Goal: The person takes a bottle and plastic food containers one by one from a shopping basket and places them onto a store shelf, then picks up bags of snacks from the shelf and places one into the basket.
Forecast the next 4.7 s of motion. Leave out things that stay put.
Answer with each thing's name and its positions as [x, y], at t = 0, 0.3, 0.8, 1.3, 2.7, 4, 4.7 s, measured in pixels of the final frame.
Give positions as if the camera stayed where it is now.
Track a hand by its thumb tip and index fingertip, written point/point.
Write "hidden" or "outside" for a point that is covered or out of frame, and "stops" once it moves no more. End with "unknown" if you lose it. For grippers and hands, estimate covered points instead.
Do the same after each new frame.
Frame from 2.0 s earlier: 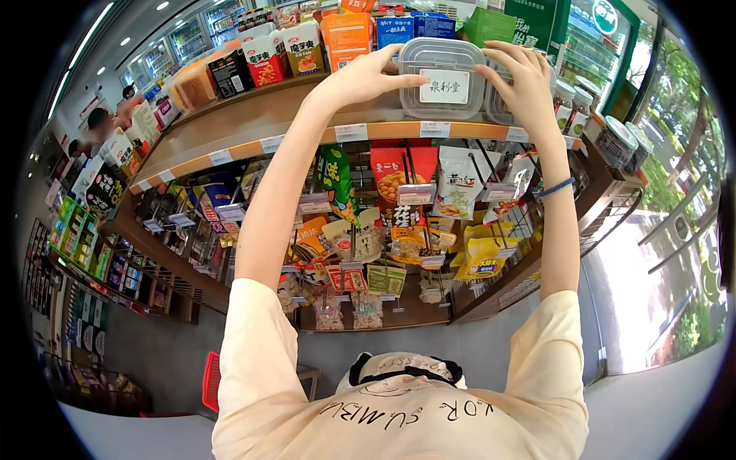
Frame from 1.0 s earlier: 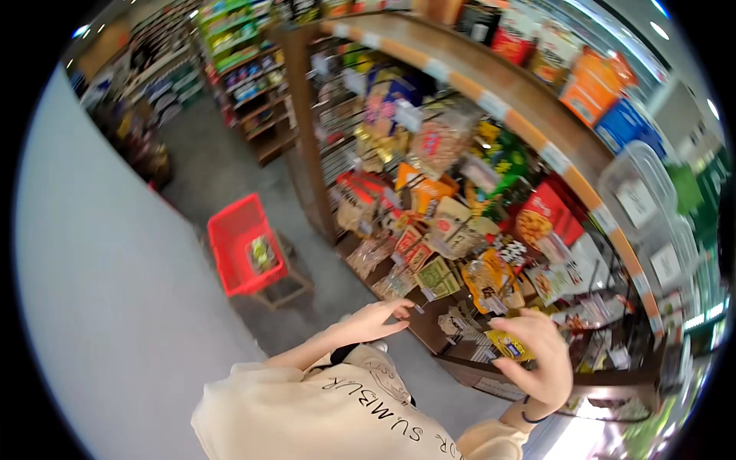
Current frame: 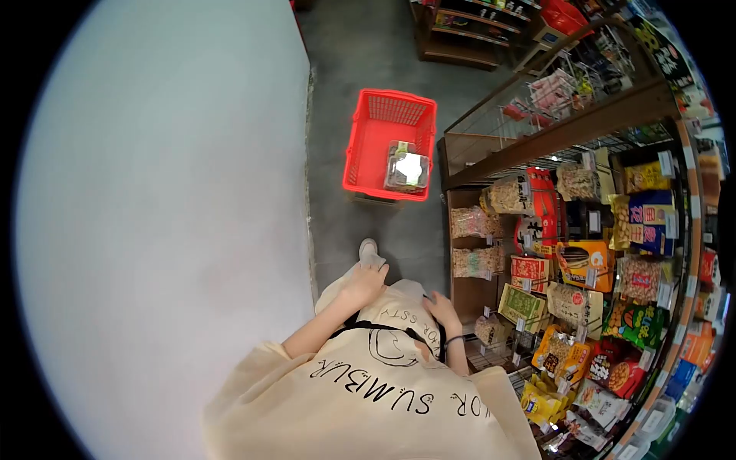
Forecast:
clear plastic food box with green label: [408, 171] [408, 171] [408, 171] [408, 171] [410, 155] [546, 309] [549, 430]
left hand: [383, 288]/[383, 268] [356, 274]/[352, 256] [367, 246]/[362, 229] [398, 202]/[392, 190] [405, 168]/[390, 158] [510, 317]/[537, 277] [513, 428]/[550, 405]
right hand: [422, 299]/[432, 290] [412, 275]/[418, 267] [416, 244]/[422, 238] [428, 190]/[435, 188] [423, 168]/[429, 160] [515, 327]/[531, 336] [523, 434]/[532, 443]

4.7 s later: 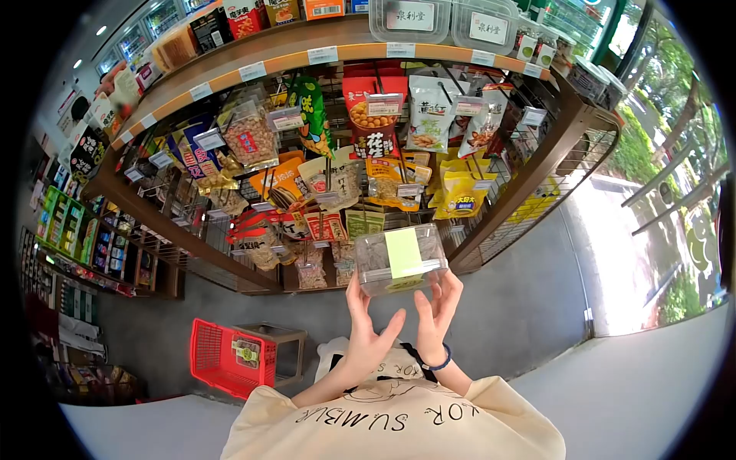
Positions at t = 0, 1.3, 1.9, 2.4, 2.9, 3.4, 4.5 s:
clear plastic food box with green label: [400, 259] outside [315, 6] [325, 1] [330, 2] stops
left hand: [399, 314]/[360, 270] outside [319, 12]/[277, 4] [333, 16]/outside [333, 17]/[307, 2] [277, 114]/[267, 63] [348, 369]/[335, 353]
right hand: [415, 293]/[442, 264] outside [298, 8]/outside [306, 9]/outside [307, 11]/outside [313, 85]/[302, 34] [400, 333]/[401, 335]

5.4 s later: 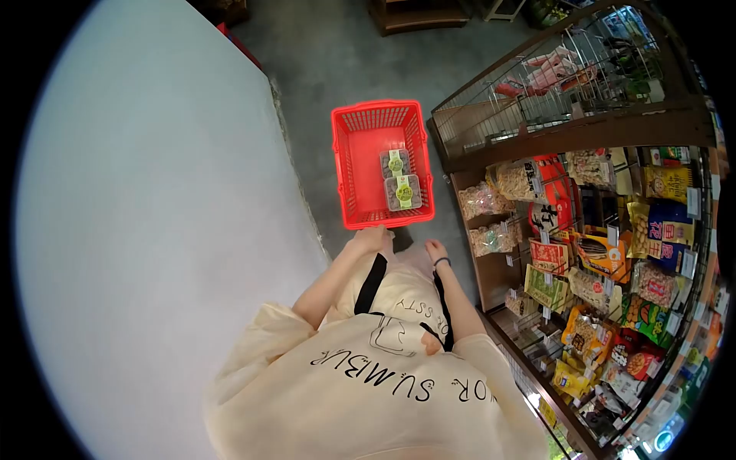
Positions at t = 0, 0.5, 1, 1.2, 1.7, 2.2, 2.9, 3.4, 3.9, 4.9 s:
clear plastic food box with green label: [403, 192] [403, 192] [401, 195] [403, 193] [400, 192] [413, 214] [548, 309] [622, 407] [654, 439] [689, 368]
left hand: [390, 240]/[385, 231] [383, 199]/[383, 201] [394, 196]/[383, 196] [400, 188]/[390, 183] [399, 197]/[385, 182] [402, 228]/[388, 198] [523, 321]/[542, 283] [604, 412]/[636, 392] unknown
right hand: [424, 241]/[425, 239] [415, 215]/[420, 212] [412, 199]/[418, 189] [413, 205]/[417, 189] [406, 204]/[416, 183] [413, 245]/[436, 216] [527, 340]/[553, 324] [586, 422]/[611, 419] [633, 445]/[646, 451] [685, 377]/[688, 378]

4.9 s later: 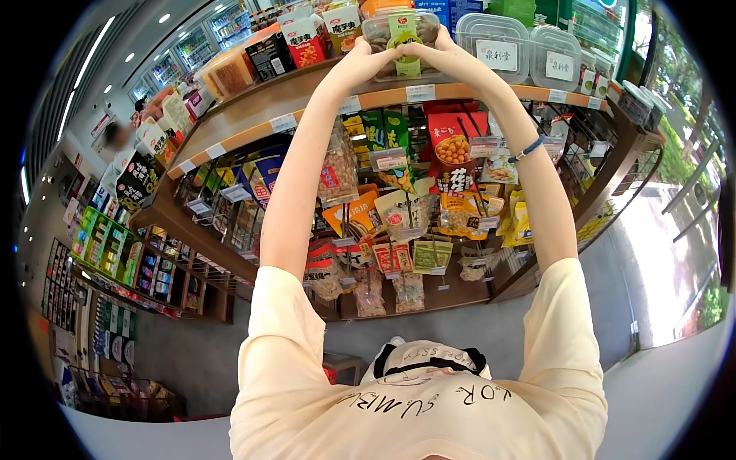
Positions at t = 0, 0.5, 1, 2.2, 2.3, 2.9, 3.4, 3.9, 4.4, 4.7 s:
left hand: [408, 50]/[378, 48] [402, 61]/[364, 42] [403, 58]/[370, 36] [349, 338]/[362, 298] [375, 355]/[369, 339] [452, 406]/[449, 385] [377, 418]/[371, 402] [314, 438]/[307, 430] [312, 426]/[305, 422] [297, 403]/[295, 402]
right hand: [402, 49]/[432, 25] [395, 64]/[445, 25] [401, 62]/[447, 23] [484, 289]/[472, 265] [501, 350]/[524, 328] [414, 349]/[416, 329] [460, 395]/[463, 394] [338, 390]/[340, 388] [321, 390]/[324, 384] [299, 379]/[302, 376]

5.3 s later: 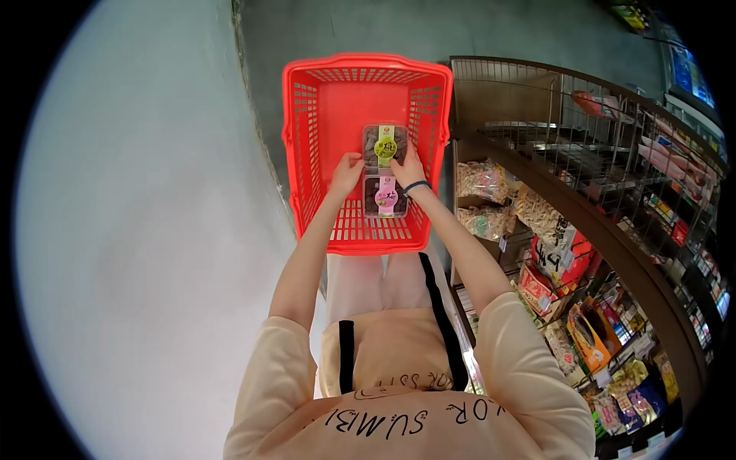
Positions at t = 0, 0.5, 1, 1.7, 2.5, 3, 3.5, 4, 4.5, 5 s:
clear plastic food box with green label: [385, 147] [378, 143] [369, 136] [373, 214] outside outside outside outside outside outside
left hand: [361, 159]/[357, 154] [370, 148]/[354, 138] [368, 139]/[344, 126] [372, 270]/[312, 215] outside outside outside outside outside outside
right hand: [391, 159]/[409, 139] [385, 148]/[402, 136] [377, 139]/[390, 123] [383, 257]/[437, 209] outside outside outside outside outside outside

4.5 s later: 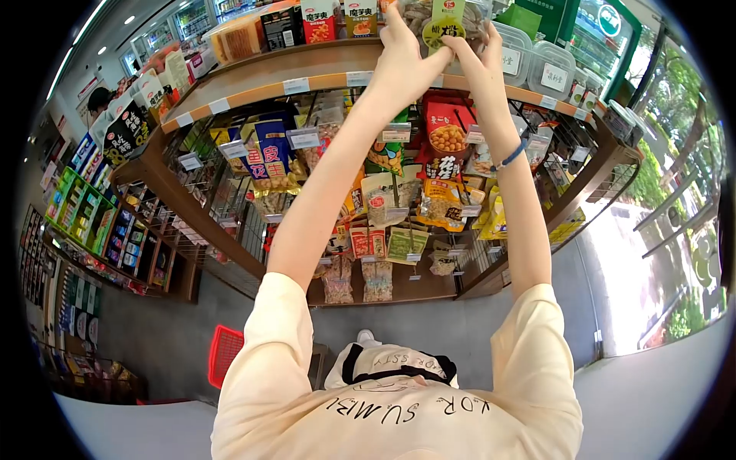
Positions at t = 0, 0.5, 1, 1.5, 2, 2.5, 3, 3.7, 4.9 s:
clear plastic food box with green label: [443, 21] [426, 21] [429, 34] [433, 36] [428, 40] [428, 40] [428, 40] hidden hidden
left hand: [445, 50]/[383, 5] [426, 42]/[378, 4] [423, 53]/[383, 15] [431, 53]/[386, 17] [406, 59]/[350, 12] [340, 347]/[331, 339] [412, 370]/[398, 355] [329, 399]/[316, 391] [285, 384]/[286, 385]
right hand: [451, 42]/[485, 24] [432, 32]/[459, 15] [431, 43]/[454, 29] [437, 46]/[474, 20] [445, 39]/[476, 14] [388, 295]/[386, 284] [437, 354]/[436, 355] [367, 357]/[370, 356] [275, 359]/[280, 354]

